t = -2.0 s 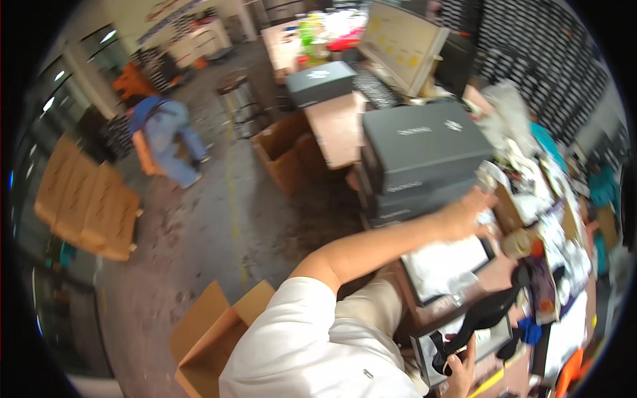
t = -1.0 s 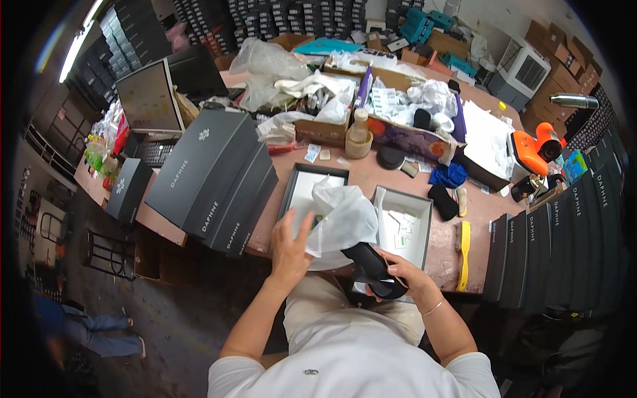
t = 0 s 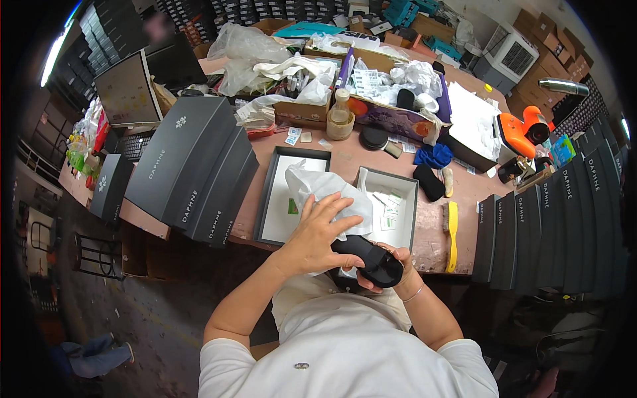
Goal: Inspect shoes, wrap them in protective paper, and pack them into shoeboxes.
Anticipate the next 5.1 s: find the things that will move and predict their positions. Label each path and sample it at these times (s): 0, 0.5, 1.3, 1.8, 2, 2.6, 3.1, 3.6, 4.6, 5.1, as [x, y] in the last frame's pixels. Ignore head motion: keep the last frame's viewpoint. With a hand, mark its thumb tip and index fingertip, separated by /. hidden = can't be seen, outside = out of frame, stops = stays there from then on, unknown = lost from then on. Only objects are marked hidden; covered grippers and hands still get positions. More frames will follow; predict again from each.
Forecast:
black high-heeled shoe: [369, 259] [342, 255] [351, 277] [349, 288] [343, 277] [346, 270] [353, 265] hidden hidden hidden
white shoe dust bag: [330, 196] [334, 198] [305, 207] [305, 212] [308, 212] [309, 219] [311, 211] [355, 205] [373, 237] [467, 263]
white tissue paper sheet: [371, 211] [371, 211] [371, 211] [371, 211] [371, 211] [371, 211] [371, 211] [371, 211] [371, 211] [381, 189]
left hand: [359, 266]/[359, 221] [328, 206]/[328, 193] [337, 271]/[345, 254] [344, 272]/[343, 268] [314, 234]/[312, 237] [308, 264]/[303, 244] [317, 249]/[324, 225] [360, 305]/[383, 297] [367, 220]/[340, 167] [380, 226]/[387, 224]
right hand: [404, 249]/[352, 253] [379, 287]/[339, 257] [366, 292]/[335, 257] [350, 300]/[331, 273] [353, 295]/[329, 257] [370, 280]/[333, 259] [380, 262]/[336, 254] [373, 220]/[350, 209] [399, 229]/[373, 214] [471, 264]/[460, 254]

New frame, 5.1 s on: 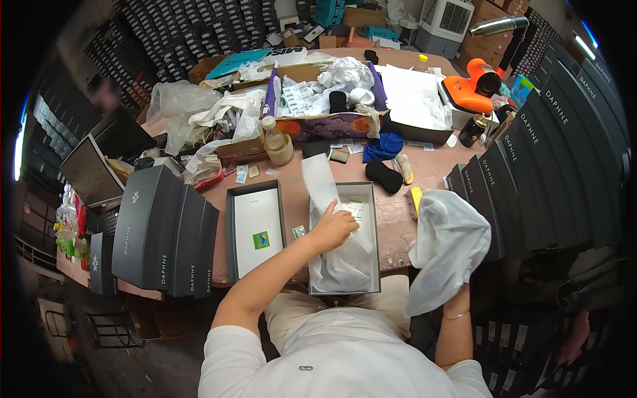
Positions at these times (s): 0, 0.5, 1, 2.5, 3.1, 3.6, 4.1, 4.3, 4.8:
white shoe dust bag: [448, 244] [337, 240] [340, 242] hidden hidden hidden hidden hidden hidden
gray Daphne shoebox lid: [256, 234] [256, 234] [271, 218] hidden hidden hidden hidden hidden hidden
white tissue paper sheet: [325, 204] [314, 243] hidden hidden hidden hidden hidden hidden hidden
gray Daphne shoebox lid: [140, 227] [140, 227] [140, 227] [140, 227] [265, 239] [332, 227] [239, 265] stops
gray shoebox base: hidden hidden hidden hidden [273, 250] [344, 276] [340, 237] stops
white shoe dust bag: hidden hidden hidden hidden hidden hidden [335, 237] [332, 237] [309, 237]
left hand: [344, 236]/[351, 232] [313, 269]/[313, 254] [259, 270]/[267, 260] [187, 175]/[162, 136] [240, 247]/[240, 238] [293, 243]/[290, 232] [314, 261]/[310, 248] [307, 254]/[293, 234] [260, 243]/[280, 233]
right hand: [451, 244]/[439, 236] [352, 225]/[358, 202] [347, 245]/[356, 212] unknown

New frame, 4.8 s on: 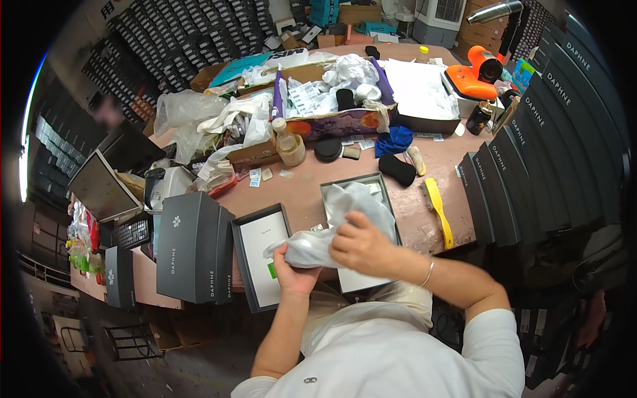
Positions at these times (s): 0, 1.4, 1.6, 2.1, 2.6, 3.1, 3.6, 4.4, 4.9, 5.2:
black high-heeled shoe: hidden [358, 256] [363, 242] [316, 267] [325, 273] [315, 264] [319, 282] [308, 288] [328, 297] [326, 279]
white shoe dust bag: [330, 234] [274, 238] [209, 203] [257, 237] stops
crumpled white paper wad: hidden hidden [350, 233] [310, 254] [322, 253] [333, 253] [344, 252] stops
white toe shaper insert: hidden hidden hidden hidden hidden hidden [339, 238] [339, 238] [343, 230] [345, 225]
left hand: [282, 243]/[301, 232] [217, 231]/[222, 222] [231, 226]/[216, 213] [286, 257]/[329, 254] [298, 261]/[325, 253] [284, 253]/[319, 249] [285, 243]/[303, 241] [271, 258]/[291, 258] [298, 264]/[317, 255] [298, 272]/[331, 265]
right hand: [341, 257]/[343, 253] [378, 269]/[371, 252] [394, 264]/[397, 246] [326, 275]/[325, 251] [323, 266]/[325, 261] [331, 271]/[330, 243] [290, 290]/[311, 282] [280, 291]/[298, 290] [347, 270]/[344, 268] [357, 223]/[351, 214]

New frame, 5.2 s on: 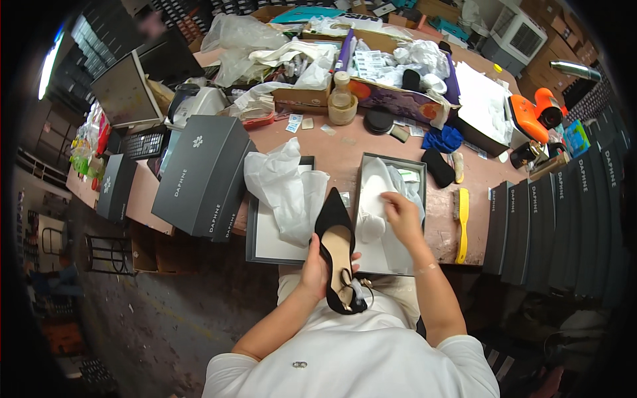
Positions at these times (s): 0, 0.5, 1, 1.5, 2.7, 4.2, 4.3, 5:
black high-heeled shoe: [337, 251] [337, 253] [322, 249] [319, 244] [305, 222] [285, 182] stops
white shoe dust bag: [410, 197] [410, 197] [410, 197] [410, 197] [410, 197] [341, 200] [343, 201] [357, 198]
white tissue paper sheet: [376, 191] [376, 191] [376, 191] [376, 191] [376, 191] [359, 185] [360, 187] hidden
crumpled white paper wad: [370, 228] [370, 228] [368, 227] [324, 244] [301, 213] [280, 177] stops
white toe shaper insert: [373, 202] [332, 248] [322, 237] hidden hidden hidden hidden hidden
left hand: [313, 234]/[347, 238] [339, 258]/[343, 248] [318, 237]/[342, 249] [309, 240]/[330, 239] [290, 218]/[316, 233] [320, 225]/[340, 224] [318, 225]/[337, 223] [293, 197]/[298, 193]
right hand: [385, 204]/[382, 193] [337, 247]/[337, 238] [366, 236]/[368, 213] [323, 261]/[326, 232] [338, 234]/[348, 192] [387, 224]/[389, 211] [377, 228]/[379, 222] [479, 212]/[481, 200]

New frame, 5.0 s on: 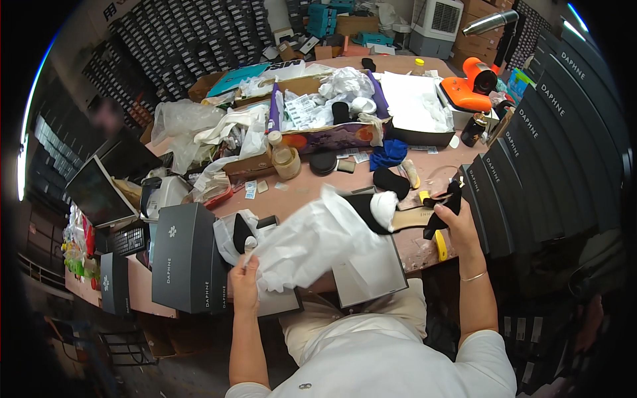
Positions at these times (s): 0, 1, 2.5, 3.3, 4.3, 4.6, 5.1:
black high-heeled shoe: [403, 212] [312, 265] [321, 271] [300, 287] [307, 278] [311, 308] [313, 281]
white shoe dust bag: [314, 242] [351, 251] stops
crumpled white paper wad: [384, 206] [357, 247] [363, 257] [363, 257] [363, 257] hidden hidden
white toe shaper insert: hidden [308, 252] [359, 221] [359, 221] [358, 214] [358, 213] [326, 286]
left hand: [263, 257]/[267, 253] [302, 260]/[319, 261] [276, 252]/[289, 239] [271, 259]/[281, 248] [292, 264]/[301, 251] [292, 296]/[306, 284] [296, 279]/[306, 268]
right hand: [433, 212]/[433, 199] [356, 257]/[353, 243] [290, 283]/[308, 271] [269, 292]/[289, 292] [314, 308]/[306, 295] [357, 228]/[354, 215] [328, 281]/[329, 256]

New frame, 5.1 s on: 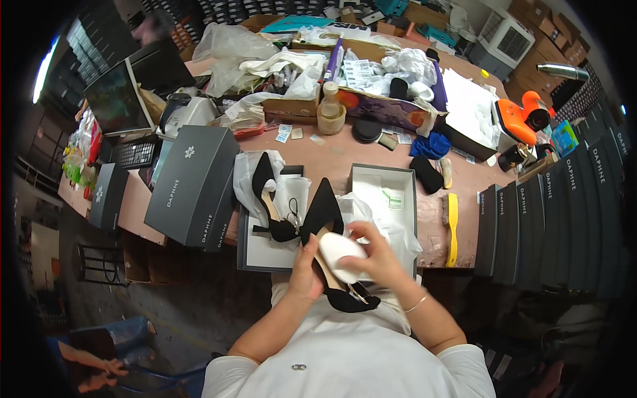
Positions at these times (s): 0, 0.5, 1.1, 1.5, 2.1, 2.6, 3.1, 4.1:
black high-heeled shoe: [270, 197] [270, 197] [270, 197] [270, 197] [270, 197] [276, 194] [270, 191] [319, 254]
black high-heeled shoe: [328, 246] [329, 253] [317, 248] [322, 245] [340, 256] [368, 228] [370, 225] [356, 250]
crumpled white paper wad: hidden hidden hidden [421, 215] [337, 239] [370, 212] [373, 214] hidden
white toe shaper insert: [341, 255] [325, 250] [316, 236] [320, 229] hidden hidden hidden hidden
left hand: [313, 238]/[324, 230] [316, 244]/[328, 241] [317, 249]/[325, 243] [308, 231]/[329, 237] [321, 245]/[351, 254] [275, 216]/[279, 200] [270, 216]/[282, 202] [315, 226]/[331, 231]
right hand: [346, 250]/[354, 224] [332, 261]/[324, 246] [383, 259]/[384, 251] [412, 229]/[421, 213] [340, 246]/[353, 202] [372, 216]/[385, 190] [374, 247]/[361, 231] [366, 227]/[341, 228]

